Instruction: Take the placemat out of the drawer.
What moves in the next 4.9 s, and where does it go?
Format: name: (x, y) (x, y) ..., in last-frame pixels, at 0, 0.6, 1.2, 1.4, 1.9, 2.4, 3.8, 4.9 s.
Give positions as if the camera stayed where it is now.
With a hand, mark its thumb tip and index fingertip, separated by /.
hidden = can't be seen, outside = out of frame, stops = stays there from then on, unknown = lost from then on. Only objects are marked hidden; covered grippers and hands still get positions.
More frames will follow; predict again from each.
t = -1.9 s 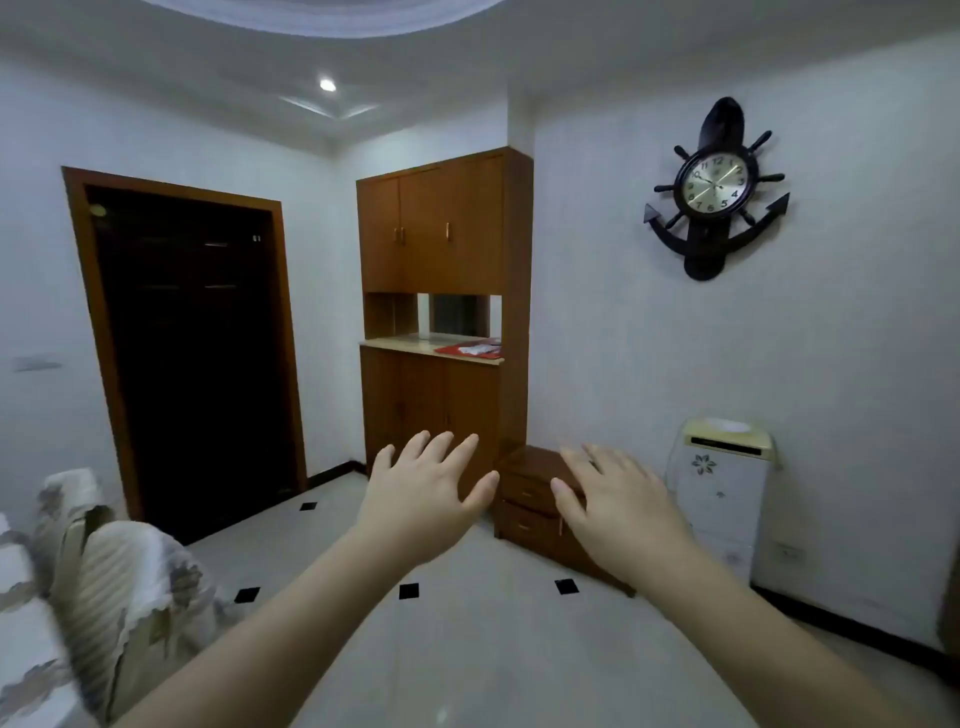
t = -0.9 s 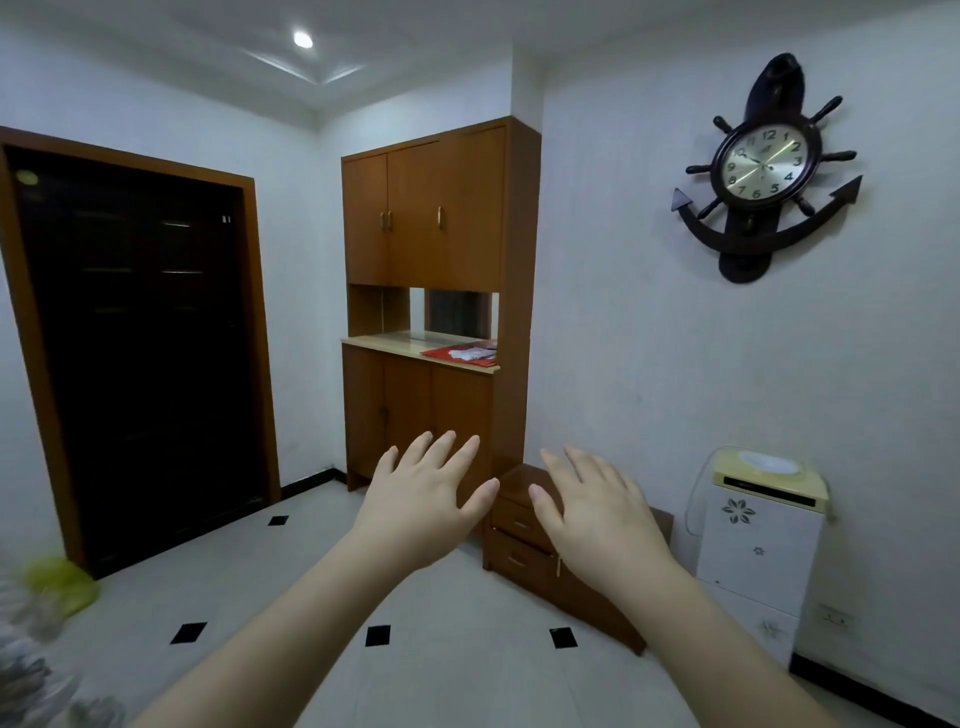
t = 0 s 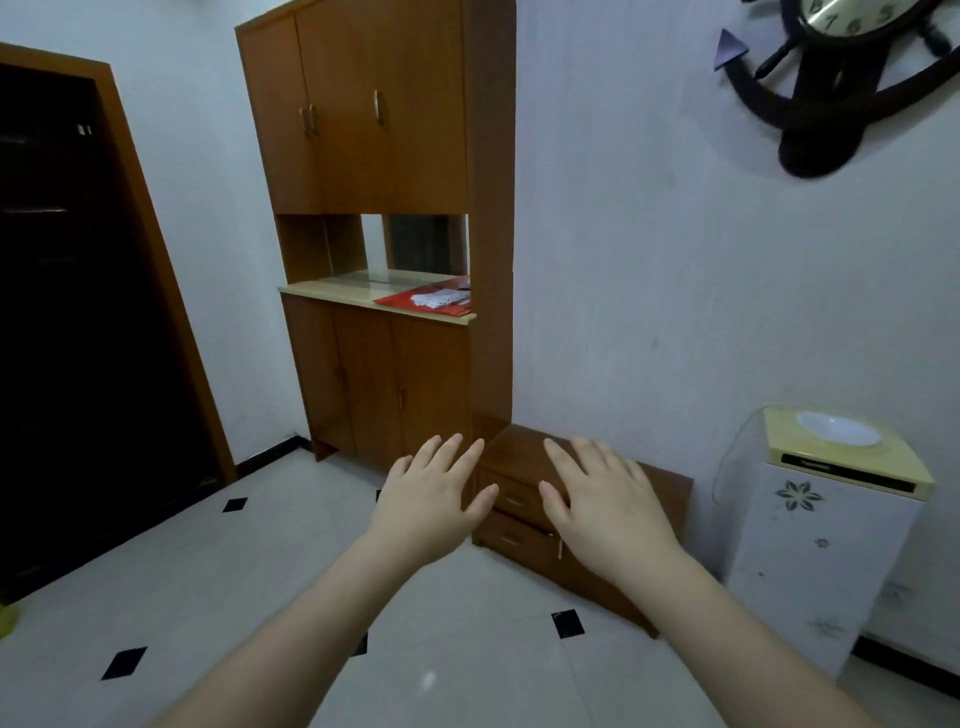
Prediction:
left hand: (498, 477)/(482, 427) (479, 426)/(473, 395) (471, 411)/(473, 398) (487, 419)/(488, 405) (498, 425)/(499, 416) (490, 438)/(497, 434) (485, 494)/(496, 480) (464, 515)/(475, 506)
right hand: (542, 474)/(548, 427) (496, 416)/(500, 390) (490, 418)/(496, 401) (503, 421)/(509, 407) (516, 434)/(521, 425) (500, 454)/(511, 446) (500, 512)/(511, 505) (497, 526)/(507, 514)

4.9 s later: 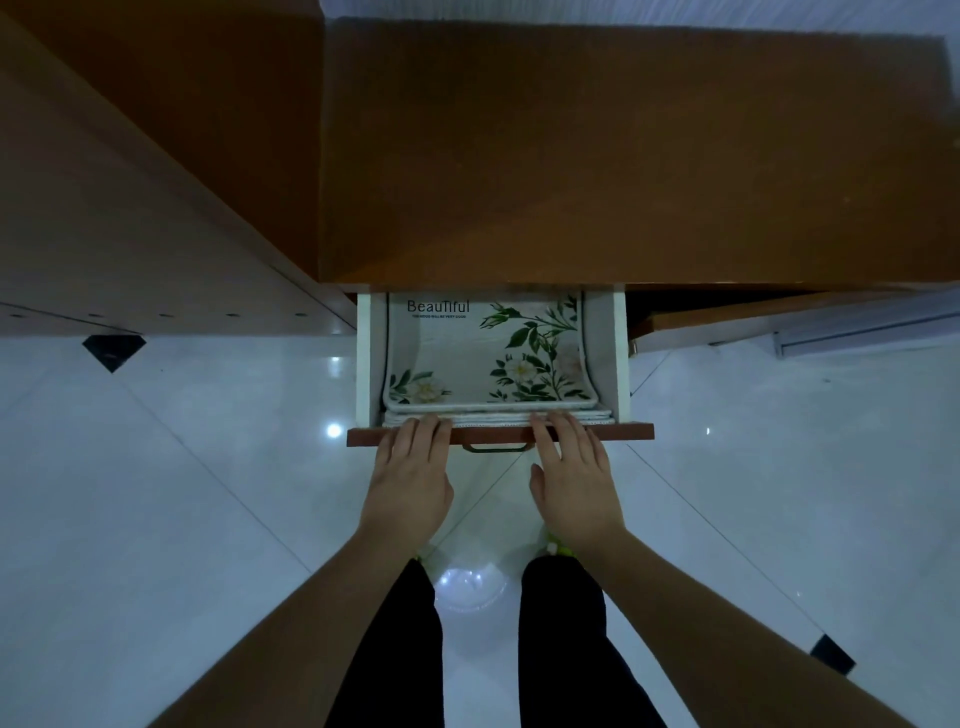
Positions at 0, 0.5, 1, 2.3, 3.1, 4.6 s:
wooden drawer with brass handle: (497, 375) (493, 416) (499, 404) stops
white floral 'Beautiful' placemat: (487, 348) (487, 348) (485, 374) (496, 351) (496, 358) (504, 478)
stack of floral placemats: (492, 410) (492, 410) (479, 457) (503, 388) (514, 405) outside
left hand: (432, 490)/(436, 434) (429, 533)/(438, 486) (461, 464)/(443, 472) (416, 464)/(449, 432) (422, 487)/(455, 445) (414, 495)/(421, 494)
right hand: (538, 469)/(539, 417) (543, 495)/(540, 471) (523, 477)/(538, 470) (529, 440)/(533, 443) (539, 430)/(542, 428) (597, 495)/(590, 483)

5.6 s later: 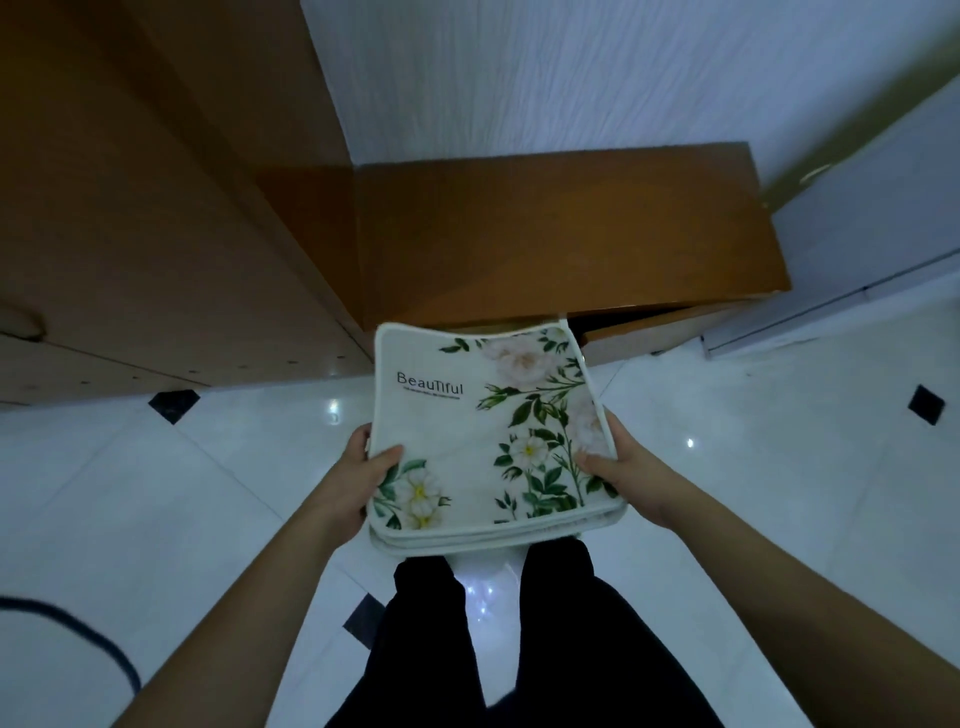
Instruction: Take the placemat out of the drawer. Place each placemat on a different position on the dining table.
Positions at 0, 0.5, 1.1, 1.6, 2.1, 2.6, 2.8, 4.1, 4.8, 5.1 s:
white floral 'Beautiful' placemat: (492, 431) (468, 412) (650, 396) (592, 505) outside hidden hidden hidden hidden hidden
stack of floral placemats: (498, 533) (459, 568) (651, 607) (680, 708) outside hidden hidden hidden hidden hidden
left hand: (404, 446)/(391, 428) (333, 438)/(329, 387) (463, 363)/(461, 349) (283, 667)/(373, 580) outside unknown
right hand: (572, 451)/(577, 405) (581, 481)/(585, 425) (799, 369)/(794, 342) (764, 368)/(699, 387) outside unknown

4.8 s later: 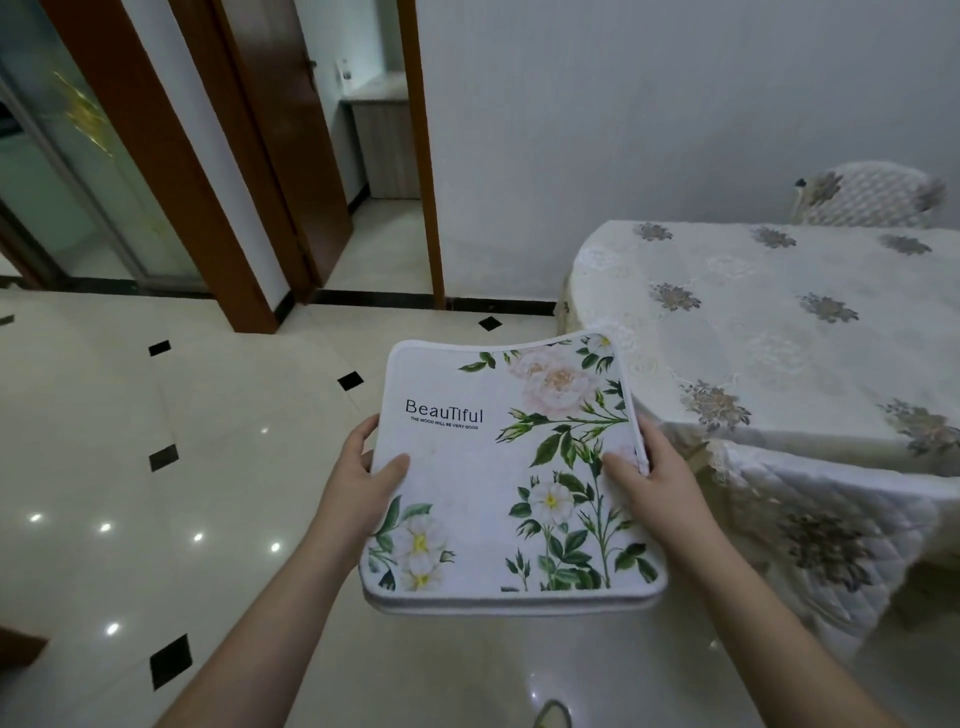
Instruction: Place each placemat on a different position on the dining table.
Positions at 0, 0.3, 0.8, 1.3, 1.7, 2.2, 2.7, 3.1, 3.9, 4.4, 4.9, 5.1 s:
white floral 'Beautiful' placemat: (513, 468) (521, 380) (472, 317) (460, 262) (519, 247) (574, 239) (605, 249) (618, 273) (613, 281) stops
stack of floral placemats: (513, 605) (502, 543) (489, 471) (484, 414) (510, 392) (544, 379) (560, 379) (553, 383) (535, 377) (540, 386) stops
left hand: (405, 456)/(383, 416) (435, 371)/(413, 325) (405, 316)/(388, 284) (406, 255)/(397, 232) (480, 230)/(476, 210) (541, 224)/(545, 205) (590, 230)/(607, 217) (611, 251)/(632, 238) (611, 253)/(626, 248) (602, 259)/(622, 259) (599, 253)/(621, 251) (598, 254)/(620, 250)
right hand: (605, 454)/(609, 407) (602, 373)/(623, 322) (531, 306)/(546, 271) (511, 254)/(528, 227) (567, 250)/(588, 229) (613, 244)/(639, 229) (627, 265)/(658, 259) (628, 299)/(656, 302) (624, 309)/(638, 313) (612, 308)/(634, 323) (605, 299)/(630, 317) (605, 300)/(630, 316)

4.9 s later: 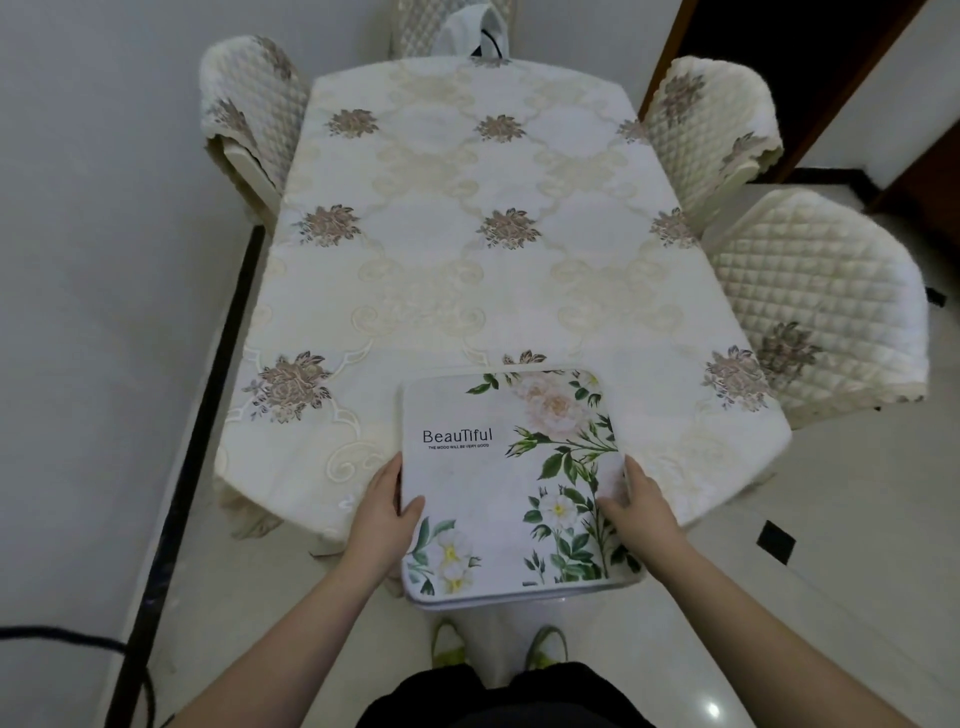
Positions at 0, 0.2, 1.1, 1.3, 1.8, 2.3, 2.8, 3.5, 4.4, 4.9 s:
white floral 'Beautiful' placemat: (518, 480) (519, 482) (536, 494) (535, 494) (550, 495) (567, 511) (643, 587) outside outside outside
stack of floral placemats: (525, 597) (519, 601) (512, 615) (511, 614) (457, 382) stops
left hand: (420, 500)/(409, 452) (416, 504)/(404, 454) (429, 516)/(427, 467) (439, 513)/(425, 466) (461, 507)/(431, 458) (447, 510)/(434, 458) (505, 522)/(503, 463) (930, 708)/outside outside outside
right hand: (597, 495)/(628, 455) (604, 496)/(627, 456) (629, 525)/(633, 478) (629, 518)/(630, 485) (632, 485)/(638, 460) (662, 495)/(669, 446) (793, 618)/(841, 555) outside outside outside

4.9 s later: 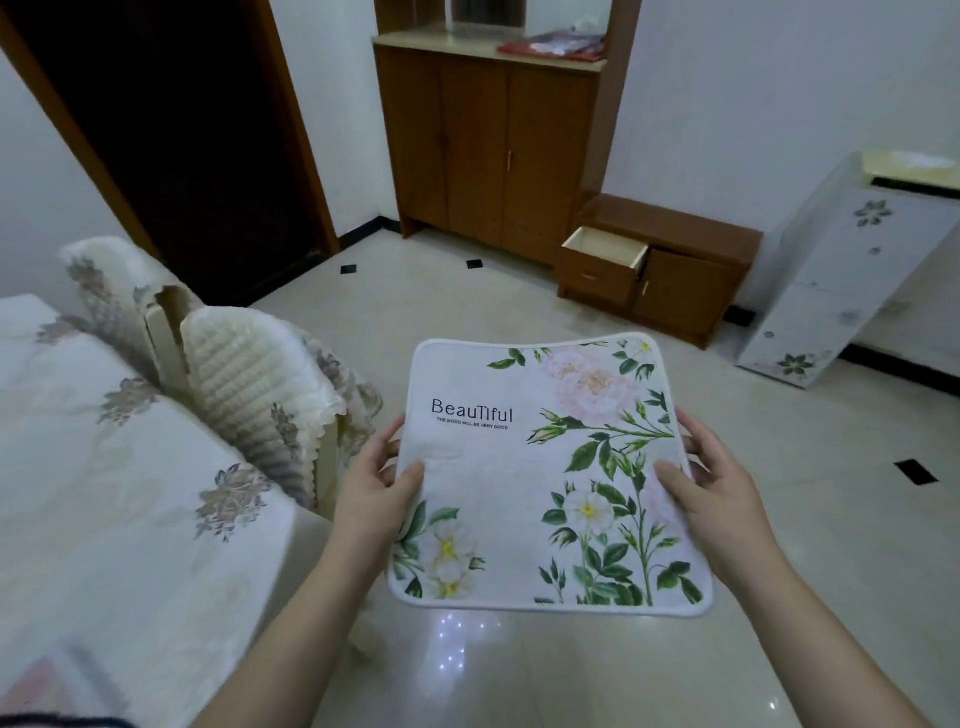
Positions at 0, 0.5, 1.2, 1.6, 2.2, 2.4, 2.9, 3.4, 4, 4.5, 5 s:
white floral 'Beautiful' placemat: (547, 473) (510, 378) (464, 308) (400, 283) (318, 271) (294, 266) (223, 300) (173, 389) (126, 462) (121, 492) (123, 495)
left hand: (425, 466)/(412, 416) (409, 385)/(398, 352) (384, 326)/(365, 302) (328, 307)/(306, 285) (254, 301)/(228, 284) (240, 301)/(212, 292) (198, 351)/(159, 346) (180, 456)/(136, 474) (163, 516)/(128, 552) (161, 536)/(129, 577) (154, 553)/(143, 592)
right hand: (659, 462)/(670, 408) (598, 364)/(604, 326) (523, 288)/(521, 260) (454, 259)/(450, 235) (360, 243)/(349, 226) (325, 237)/(308, 221) (226, 265)/(196, 252) (150, 340)/(105, 340) (80, 422)/(43, 435) (77, 451)/(45, 466) (70, 447)/(41, 460)

